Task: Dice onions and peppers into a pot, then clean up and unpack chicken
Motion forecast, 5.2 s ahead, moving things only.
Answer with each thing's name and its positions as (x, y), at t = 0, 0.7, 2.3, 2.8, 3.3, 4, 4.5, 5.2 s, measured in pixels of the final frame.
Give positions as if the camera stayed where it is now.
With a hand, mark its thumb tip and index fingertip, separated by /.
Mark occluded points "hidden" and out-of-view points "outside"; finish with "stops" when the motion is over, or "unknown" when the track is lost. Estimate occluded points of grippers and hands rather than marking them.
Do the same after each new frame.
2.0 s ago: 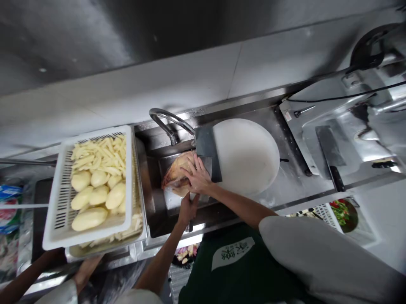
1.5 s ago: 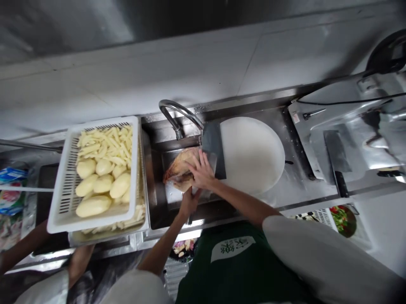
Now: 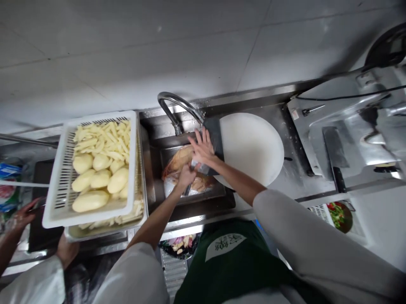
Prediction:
steel cleaver with metal handle: (201, 157) (209, 155) (205, 172) (205, 131) (205, 153) (203, 133) (204, 134) (206, 161)
right hand: (191, 153)/(188, 137) (195, 161)/(193, 146) (189, 174)/(186, 158) (193, 131)/(189, 115) (191, 152)/(185, 136) (191, 137)/(188, 121) (191, 137)/(188, 123) (189, 165)/(188, 153)

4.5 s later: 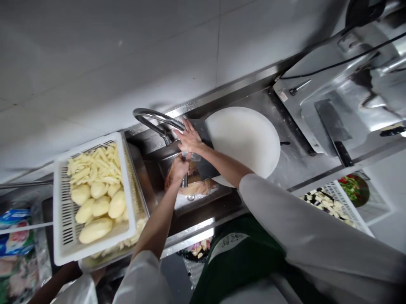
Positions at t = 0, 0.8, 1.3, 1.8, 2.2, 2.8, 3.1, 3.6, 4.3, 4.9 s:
steel cleaver with metal handle: (192, 139) (200, 166) (199, 166) (183, 160) (224, 161) (280, 152) (285, 154) (296, 152) (302, 155) (295, 159)
left hand: (191, 154)/(190, 158) (197, 183)/(195, 188) (198, 182)/(196, 188) (186, 187)/(182, 185) (227, 205)/(225, 199) (276, 185)/(246, 161) (271, 185)/(241, 163) (297, 204)/(265, 173) (303, 206)/(263, 173) (307, 202)/(256, 164)
right hand: (180, 145)/(175, 131) (184, 173)/(180, 162) (184, 174)/(180, 162) (183, 180)/(178, 163) (223, 182)/(221, 179) (290, 183)/(277, 176) (298, 191)/(283, 180) (312, 194)/(291, 179) (318, 203)/(298, 184) (318, 210)/(297, 190)

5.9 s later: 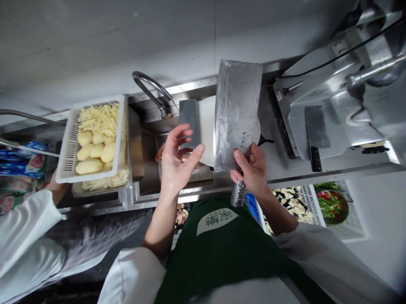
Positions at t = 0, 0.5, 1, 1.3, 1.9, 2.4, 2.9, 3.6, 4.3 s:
steel cleaver with metal handle: (237, 116) (232, 118) (228, 122) (221, 128) (192, 139) (189, 125) (191, 130) (200, 143) (187, 119)
left hand: (210, 153)/(193, 128) (218, 154)/(193, 119) (218, 154)/(194, 120) (189, 141)/(172, 124) (189, 148)/(181, 140) (193, 130)/(179, 118) (193, 136)/(182, 125) (199, 141)/(191, 129) (194, 124)/(184, 113)
right hand: (236, 150)/(236, 142) (233, 154)/(232, 143) (230, 154)/(230, 147) (224, 152)/(223, 147) (206, 151)/(198, 144) (208, 147)/(203, 131) (209, 151)/(203, 135) (212, 157)/(209, 142) (209, 140)/(203, 123)

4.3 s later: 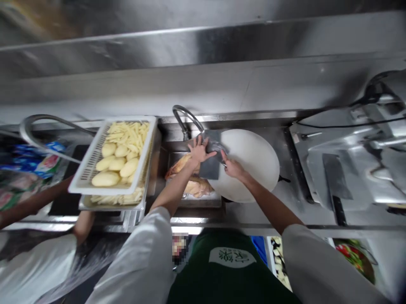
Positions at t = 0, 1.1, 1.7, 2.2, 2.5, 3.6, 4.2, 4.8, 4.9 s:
steel cleaver with metal handle: (210, 147) (210, 145) (213, 165) (216, 176) (211, 156) (202, 155) (201, 154) (216, 167) (217, 180)
left hand: (217, 154)/(208, 141) (216, 155)/(209, 141) (216, 168)/(209, 154) (216, 175)/(209, 161) (215, 166)/(208, 153) (205, 154)/(192, 148) (206, 157)/(194, 150) (213, 169)/(204, 158) (216, 178)/(206, 165)
right hand: (228, 170)/(224, 152) (227, 171)/(224, 152) (228, 185)/(224, 166) (228, 193)/(225, 174) (228, 183)/(224, 164) (224, 160)/(215, 147) (226, 162)/(215, 150) (232, 179)/(226, 165) (235, 187)/(229, 173)

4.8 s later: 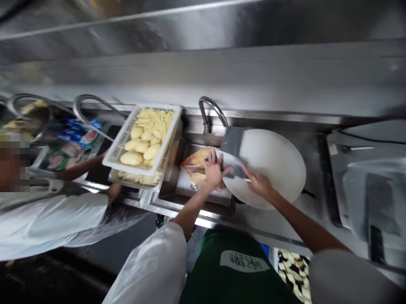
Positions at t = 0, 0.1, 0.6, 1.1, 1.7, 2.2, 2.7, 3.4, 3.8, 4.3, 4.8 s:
steel cleaver with metal handle: (231, 165) (230, 179) (233, 178) (236, 181) (236, 178) (235, 181) (233, 179) (221, 153) (220, 162) (220, 167) (224, 159)
left hand: (229, 167)/(220, 154) (231, 176)/(222, 162) (233, 176)/(225, 162) (234, 181)/(227, 166) (235, 178)/(228, 163) (234, 180)/(229, 165) (232, 177)/(228, 162) (223, 158)/(213, 147) (221, 166)/(210, 154) (222, 170)/(212, 158) (219, 167)/(225, 163)
right hand: (246, 181)/(242, 165) (248, 189)/(244, 174) (249, 192)/(246, 175) (252, 198)/(248, 180) (254, 195)/(249, 177) (253, 199)/(248, 180) (249, 196)/(246, 178) (243, 169)/(235, 153) (244, 171)/(233, 157) (245, 176)/(234, 162) (242, 175)/(248, 179)

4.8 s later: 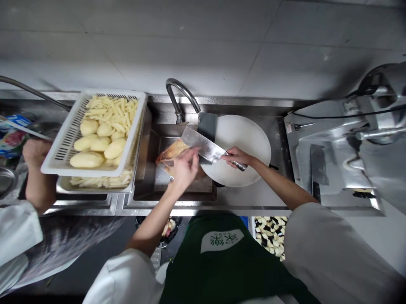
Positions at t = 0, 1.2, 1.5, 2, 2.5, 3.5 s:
steel cleaver with metal handle: (203, 146) (215, 156) (215, 141) (216, 141) (217, 134) (216, 134)
left hand: (198, 154)/(203, 150) (217, 155)/(207, 140) (216, 144)/(209, 128) (217, 144)/(211, 128) (217, 139)/(212, 122) (217, 141)/(213, 123)
right hand: (222, 159)/(227, 163) (221, 164)/(229, 167) (220, 154)/(226, 157) (219, 155)/(226, 158) (219, 149)/(224, 152) (219, 150)/(225, 154)

